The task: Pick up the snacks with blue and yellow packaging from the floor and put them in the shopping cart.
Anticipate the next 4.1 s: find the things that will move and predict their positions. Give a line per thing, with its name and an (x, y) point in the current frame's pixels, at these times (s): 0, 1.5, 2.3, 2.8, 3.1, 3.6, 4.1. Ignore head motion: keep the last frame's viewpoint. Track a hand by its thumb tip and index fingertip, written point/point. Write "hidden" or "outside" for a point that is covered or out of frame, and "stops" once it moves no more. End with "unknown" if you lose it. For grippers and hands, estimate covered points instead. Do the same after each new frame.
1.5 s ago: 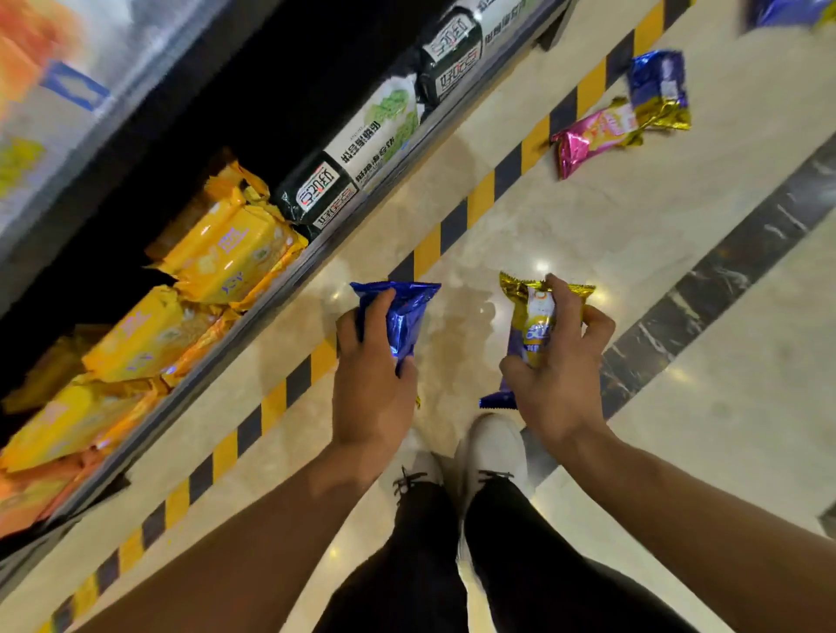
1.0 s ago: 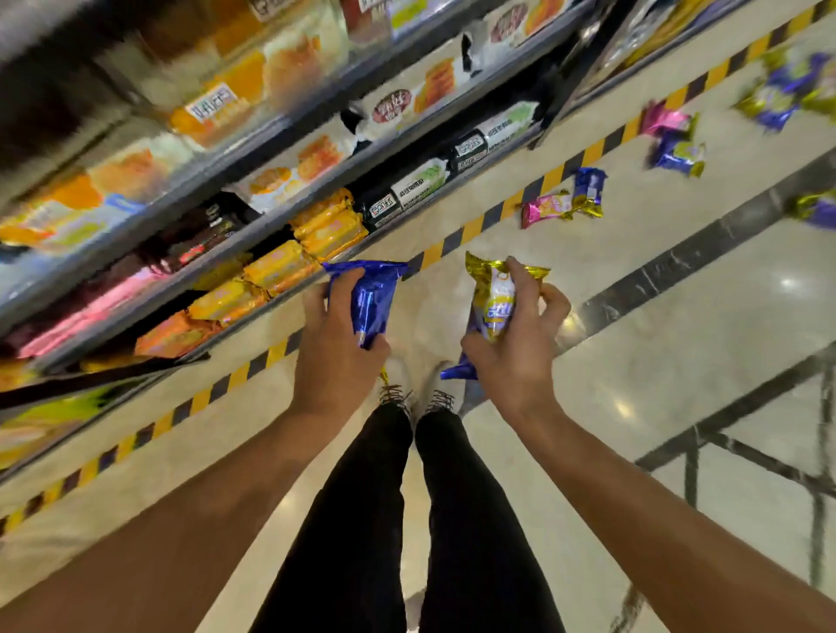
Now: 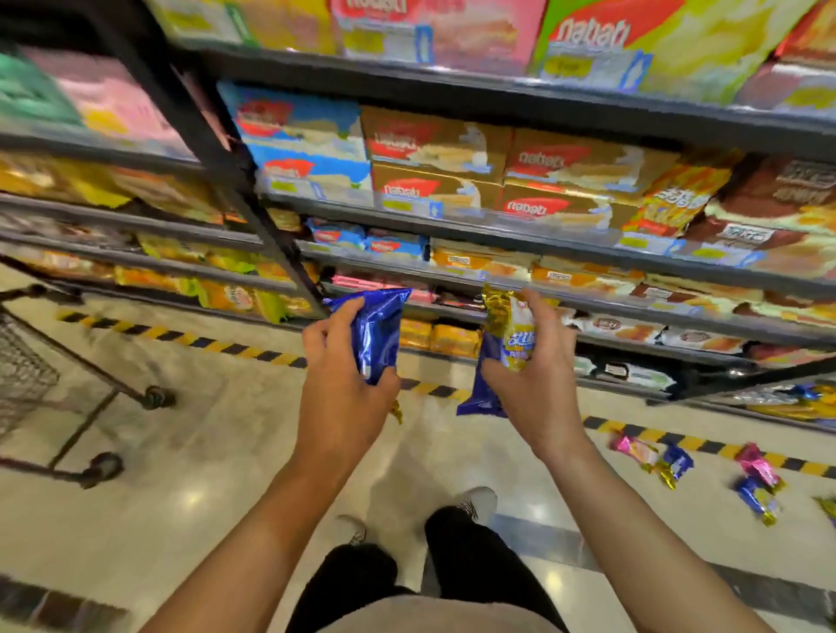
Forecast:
blue foil snack pack with gold end: (375, 339) outside outside outside outside outside outside
yellow and blue foil snack pack: (504, 350) outside outside outside outside outside outside
left hand: (388, 376)/(360, 303) outside outside outside outside outside outside
right hand: (489, 365)/(521, 292) outside outside outside outside outside outside

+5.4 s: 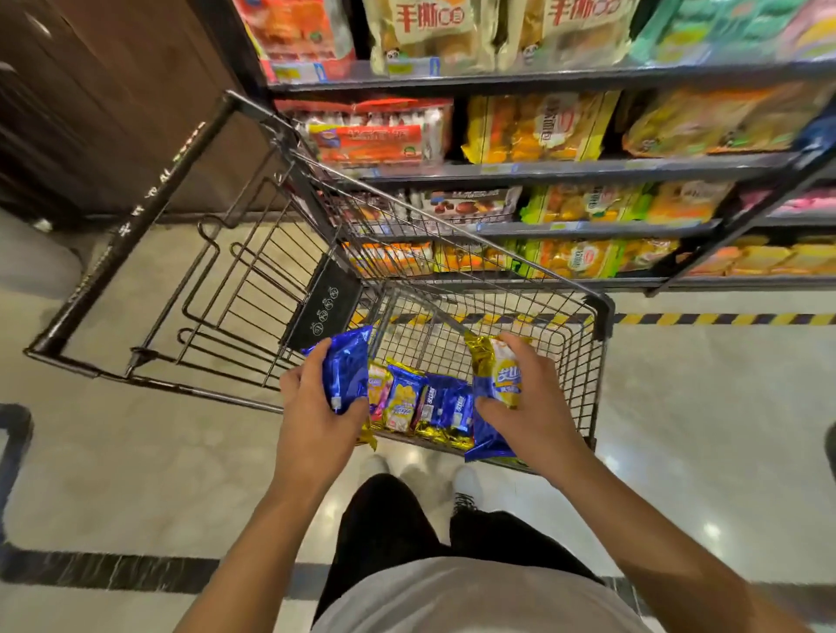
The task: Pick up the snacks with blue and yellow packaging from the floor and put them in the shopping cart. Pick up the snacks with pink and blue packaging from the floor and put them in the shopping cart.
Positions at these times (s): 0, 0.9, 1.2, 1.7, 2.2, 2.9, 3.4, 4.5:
blue foil snack pack with gold end: (346, 376) (313, 335) (334, 365) (335, 378) (328, 364) hidden hidden hidden
yellow and blue foil snack pack: (495, 392) (353, 354) (360, 375) (358, 385) (363, 381) (363, 381) hidden hidden
left hand: (364, 400)/(326, 338) (319, 358)/(313, 313) (331, 380)/(333, 348) (342, 401)/(340, 362) (341, 352)/(341, 321) (558, 459)/(590, 387) outside outside
right hand: (480, 399)/(498, 334) (344, 361)/(371, 323) (348, 382)/(374, 348) (338, 396)/(379, 363) (383, 368)/(417, 346) (624, 551)/(724, 547) outside outside

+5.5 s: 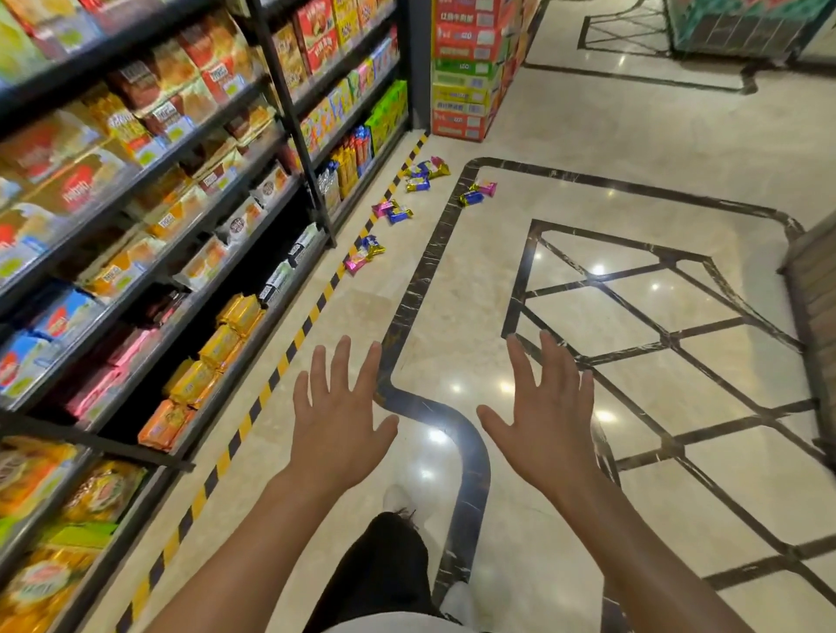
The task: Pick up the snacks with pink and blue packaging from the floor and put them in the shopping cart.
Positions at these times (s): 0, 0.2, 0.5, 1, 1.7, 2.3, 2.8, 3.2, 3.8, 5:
pink and gold foil snack pack: (355, 262) (355, 262) (355, 262) (355, 262) (355, 262) (355, 262) (355, 262) (355, 262) (355, 262) (356, 243)
blue and gold foil snack pack: (371, 245) (371, 245) (371, 245) (371, 245) (371, 245) (371, 245) (371, 245) (371, 245) (371, 245) (374, 227)
left hand: (399, 399)/(372, 330) (397, 341)/(374, 280) (389, 265)/(366, 213) (397, 197)/(375, 154) (424, 127)/(403, 94) (362, 112)/(339, 79) (349, 106)/(330, 79) (356, 119)/(340, 96) (364, 234)/(356, 216) (360, 250)/(349, 235)
right hand: (477, 396)/(514, 331) (466, 338)/(495, 280) (439, 251)/(463, 203) (438, 177)/(456, 133) (457, 98)/(465, 65) (393, 85)/(398, 62) (367, 76)/(371, 61) (367, 98)/(369, 83) (370, 212)/(370, 201) (373, 225)/(371, 215)

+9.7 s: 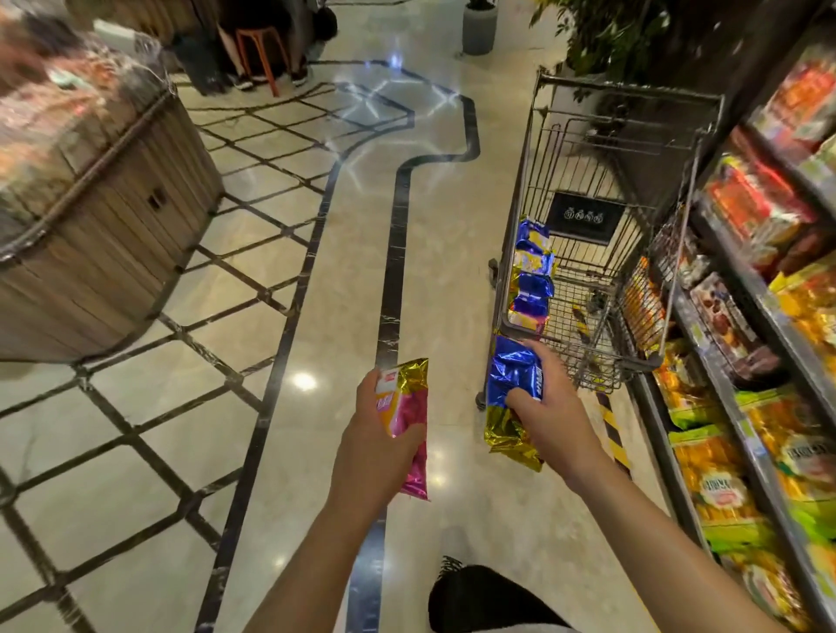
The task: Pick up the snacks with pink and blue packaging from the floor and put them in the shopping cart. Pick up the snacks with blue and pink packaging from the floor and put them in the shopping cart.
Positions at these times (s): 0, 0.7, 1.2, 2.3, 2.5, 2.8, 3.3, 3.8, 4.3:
pink and gold foil snack pack: (406, 423) (411, 279) (407, 208) (569, 146) (592, 160) (610, 190) (591, 255) (574, 276) (591, 251)
blue and gold foil snack pack: (515, 399) (495, 278) (474, 214) (590, 186) (608, 185) (625, 203) (596, 269) (575, 287) (588, 264)
left hand: (420, 424)/(381, 366) (422, 278)/(398, 242) (417, 213)/(412, 182) (571, 153)/(590, 135) (595, 166)/(615, 151) (605, 193)/(628, 185) (589, 257)/(607, 252) (570, 281)/(589, 276) (588, 252)/(613, 248)
right hand: (507, 390)/(523, 340) (492, 270)/(505, 240) (477, 216)/(500, 197) (592, 191)/(620, 186) (607, 186)/(638, 196) (620, 201)/(648, 220) (591, 265)/(613, 281) (571, 279)/(587, 297) (601, 265)/(624, 286)

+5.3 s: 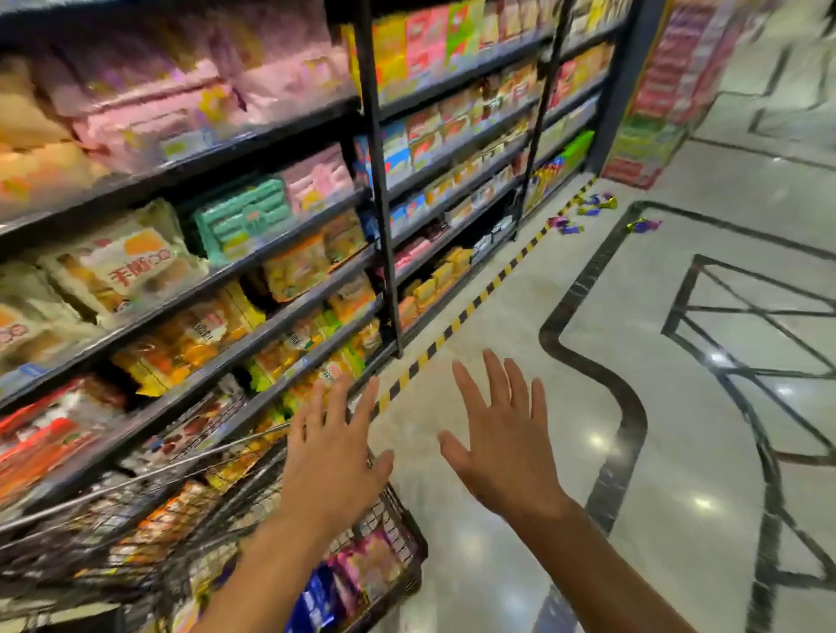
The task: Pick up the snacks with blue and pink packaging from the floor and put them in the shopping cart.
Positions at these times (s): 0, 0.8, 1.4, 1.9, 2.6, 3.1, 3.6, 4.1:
left hand: (404, 438)/(378, 369) (641, 372)/(627, 311) (674, 254)/(668, 212) (710, 199)/(707, 162) (727, 145)/(725, 117) (699, 117)/(696, 95) (707, 108)/(708, 88) (733, 92)/(730, 74)
right hand: (451, 425)/(470, 361) (713, 386)/(750, 340) (717, 260)/(758, 229) (757, 200)/(795, 168) (768, 146)/(795, 121) (729, 120)/(753, 99) (736, 114)/(755, 96) (767, 89)/(782, 71)

